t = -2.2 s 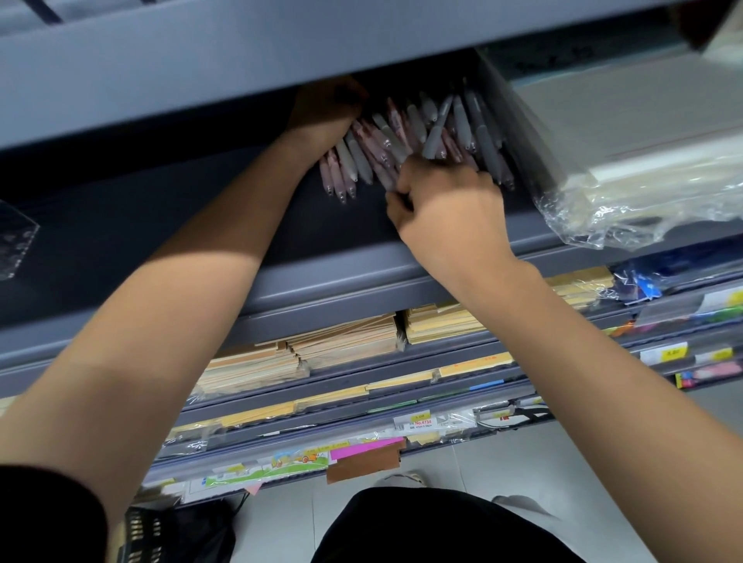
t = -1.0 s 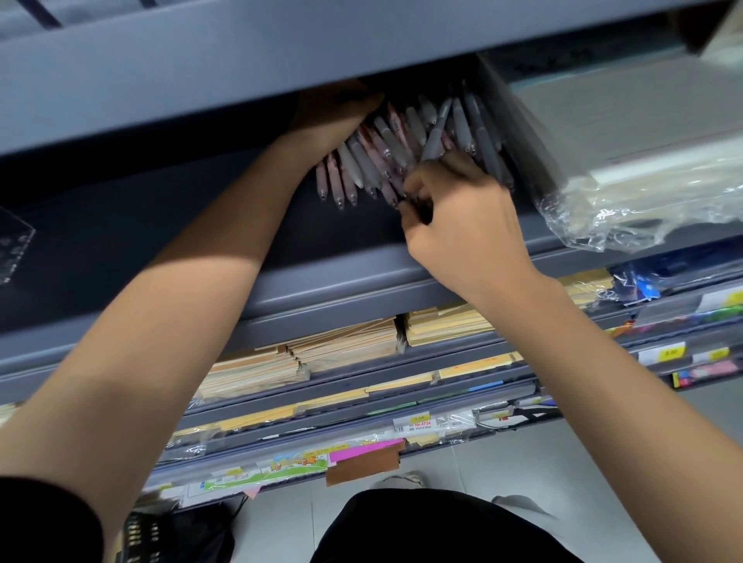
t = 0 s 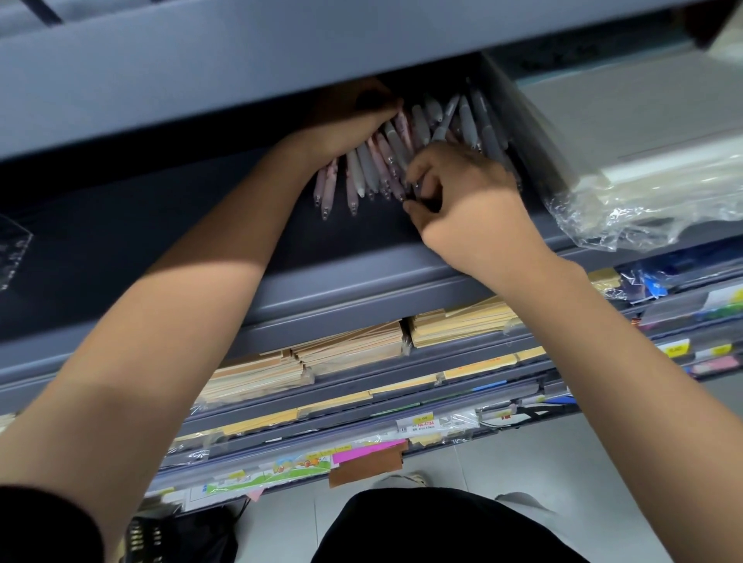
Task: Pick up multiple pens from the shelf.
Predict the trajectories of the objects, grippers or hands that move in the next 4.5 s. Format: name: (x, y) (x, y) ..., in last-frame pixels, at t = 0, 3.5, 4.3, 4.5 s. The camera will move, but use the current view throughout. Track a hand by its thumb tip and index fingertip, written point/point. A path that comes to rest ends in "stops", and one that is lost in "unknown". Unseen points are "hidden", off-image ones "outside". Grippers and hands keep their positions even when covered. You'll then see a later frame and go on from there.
bunch of pink and gray pens: (352, 169) (320, 172) (195, 416) outside
gray pen: (445, 124) hidden (385, 301) (275, 443)
left hand: (401, 102)/(400, 103) (339, 170)/(340, 183) (257, 429)/(235, 343) outside/(143, 511)
right hand: (412, 200)/(413, 176) (438, 127)/(442, 166) (393, 357)/(386, 359) (292, 508)/(298, 502)

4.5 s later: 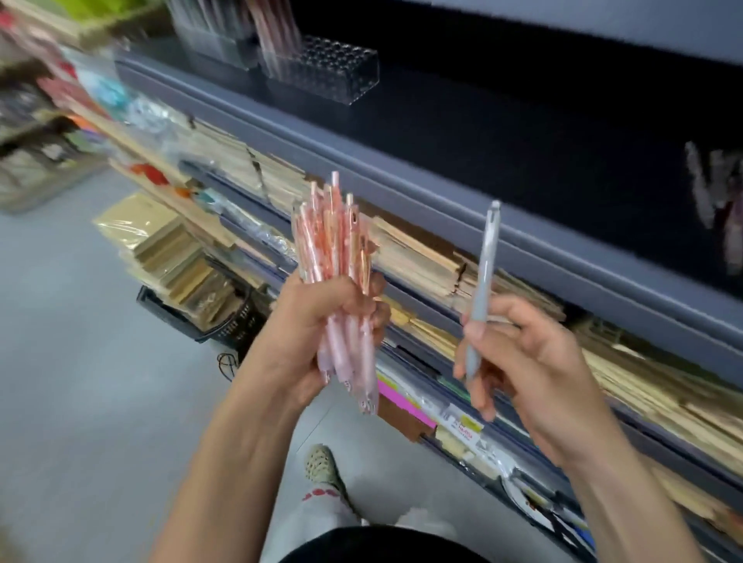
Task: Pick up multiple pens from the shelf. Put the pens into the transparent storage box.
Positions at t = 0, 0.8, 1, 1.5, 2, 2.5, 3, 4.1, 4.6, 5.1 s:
bunch of pink and gray pens: (339, 290) (28, 185) (42, 149) (111, 81) (134, 69) (132, 55) (135, 58) (141, 47) (150, 50) (140, 63)
gray pen: (483, 288) (138, 140) (153, 105) outside outside (231, 0) (236, 4) stops
pink pen: hidden hidden hidden hidden hidden hidden hidden (150, 51) (268, 11) (296, 10)
left hand: (375, 320)/(382, 264) (41, 195)/(74, 172) (50, 159)/(83, 142) (119, 91)/(138, 77) (138, 75)/(159, 67) (136, 63)/(152, 55) (137, 61)/(159, 54) (150, 51)/(162, 51) (161, 56)/(171, 54) (151, 70)/(163, 58)
right hand: (465, 327)/(462, 331) (136, 170)/(143, 177) (154, 136)/(152, 133) (208, 26)/(195, 10) (228, 0)/(225, 7) outside/(250, 5) (235, 10)/(251, 13) (142, 88)/(148, 88) (275, 39)/(259, 33) (300, 21)/(296, 25)

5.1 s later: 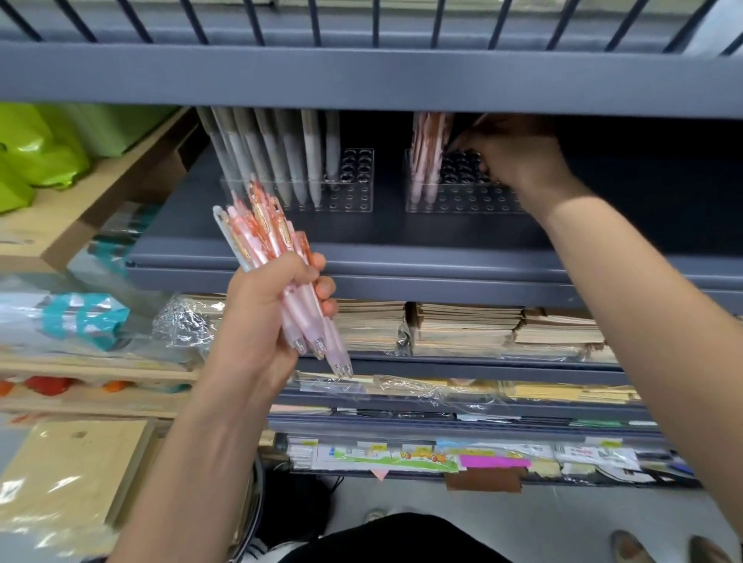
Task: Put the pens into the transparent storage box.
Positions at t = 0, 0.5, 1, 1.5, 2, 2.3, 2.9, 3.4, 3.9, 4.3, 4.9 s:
bunch of pink and gray pens: (282, 273) (285, 289) (296, 281) (302, 262) (334, 253) (351, 246) (349, 234) (355, 239) (358, 244) stops
pink pen: (467, 133) (449, 130) (450, 130) (455, 138) stops
pink pen: hidden hidden hidden hidden (377, 261) (415, 256) (450, 268) (543, 213) (496, 134) (487, 133) (475, 131)
left hand: (319, 276)/(314, 249) (322, 288)/(315, 258) (332, 284)/(327, 252) (336, 263)/(334, 237) (364, 241)/(373, 232) (379, 235)/(385, 223) (384, 227)/(378, 222) (384, 232)/(378, 226) (390, 238)/(378, 233) (391, 241)/(385, 239) (385, 243)/(383, 237)
right hand: (448, 142)/(461, 149) (454, 142)/(446, 134) (446, 137)/(457, 109) (406, 302)/(407, 317) (411, 324)/(398, 326) (444, 296)/(432, 305) (473, 320)/(462, 317) (494, 271)/(498, 265) (482, 134)/(474, 154) (437, 154)/(450, 139) (438, 147)/(448, 143)

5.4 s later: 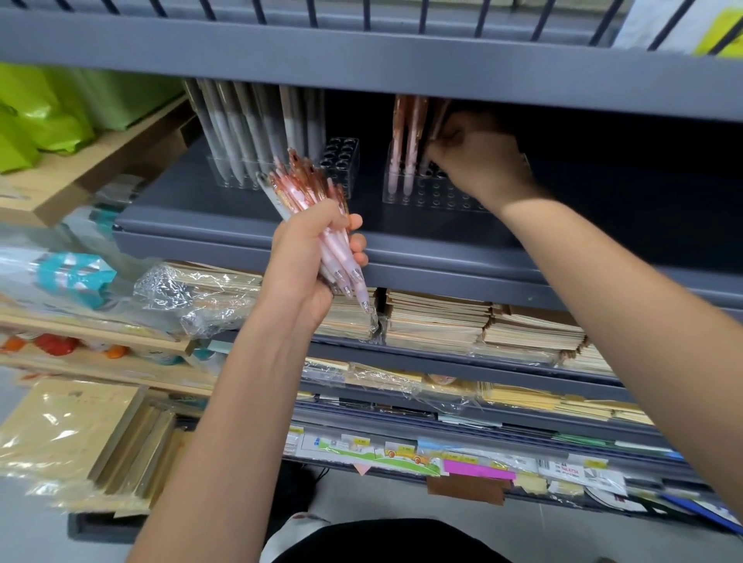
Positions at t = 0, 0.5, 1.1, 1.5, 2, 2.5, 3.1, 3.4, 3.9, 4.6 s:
bunch of pink and gray pens: (320, 228) (320, 228) (321, 229) (319, 226) (300, 217) (294, 224) (295, 226) (296, 226) (295, 226) (303, 223)
pink pen: hidden hidden hidden (353, 243) (499, 202) (492, 137) (437, 133) (432, 135) stops
left hand: (347, 225)/(346, 219) (346, 224)/(346, 220) (344, 220)/(355, 218) (347, 219)/(354, 213) (332, 216)/(326, 213) (327, 223)/(320, 218) (333, 227)/(315, 219) (334, 227)/(316, 217) (332, 223)/(321, 220) (334, 205)/(344, 210)
right hand: (432, 143)/(438, 145) (427, 137)/(437, 136) (445, 142)/(446, 142) (368, 290)/(364, 289) (428, 236)/(437, 226) (465, 148)/(451, 163) (420, 154)/(443, 149) (423, 162)/(440, 136) (401, 197)/(410, 214) (372, 273)/(365, 273)

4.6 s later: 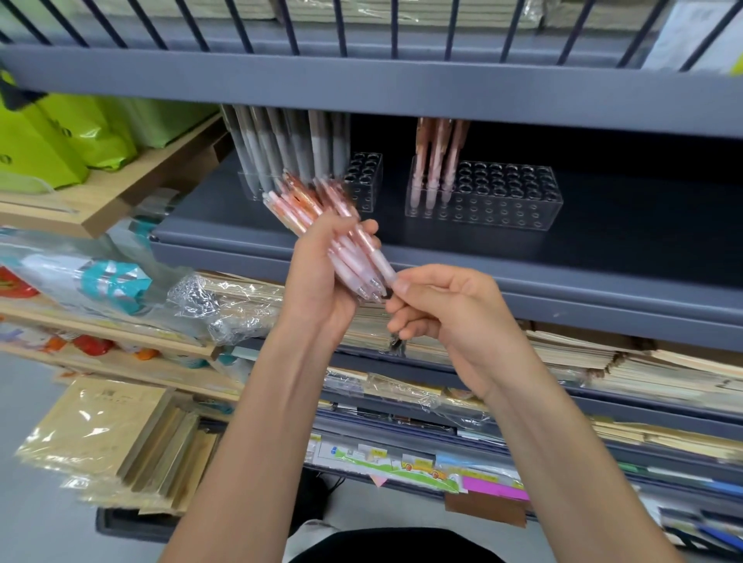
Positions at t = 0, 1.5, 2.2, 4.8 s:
bunch of pink and gray pens: (327, 238) (319, 239) (321, 243) (371, 253)
pink pen: (363, 239) (477, 157) (443, 159) (443, 159)
left hand: (357, 221)/(368, 225) (350, 231)/(347, 228) (347, 234)/(341, 232) (395, 247)/(402, 241)
right hand: (394, 288)/(387, 288) (470, 162)/(461, 181) (459, 175)/(452, 175) (485, 110)/(482, 130)

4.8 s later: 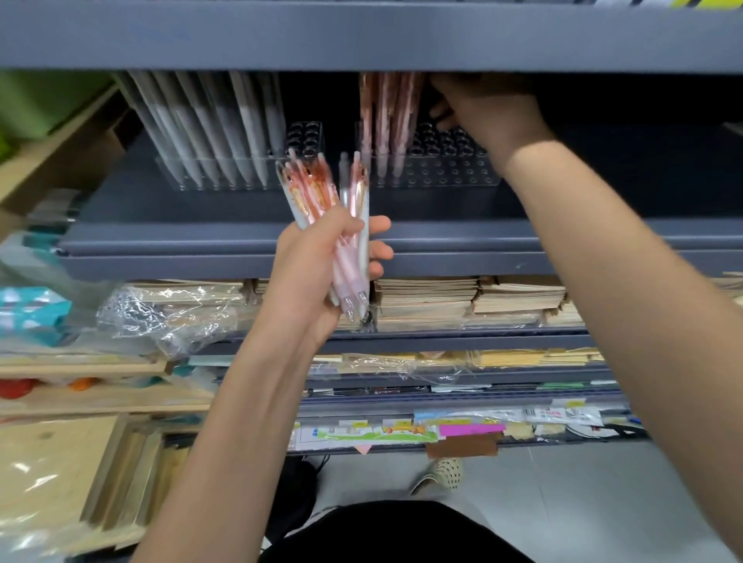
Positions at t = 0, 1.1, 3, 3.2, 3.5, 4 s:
bunch of pink and gray pens: (333, 232) (340, 211) hidden hidden (348, 232) (330, 234)
pink pen: hidden hidden hidden hidden (361, 208) (397, 192)
left hand: (359, 222)/(364, 215) (377, 205)/(386, 204) unknown
right hand: (430, 61)/(428, 85) (453, 169)/(456, 164) unknown

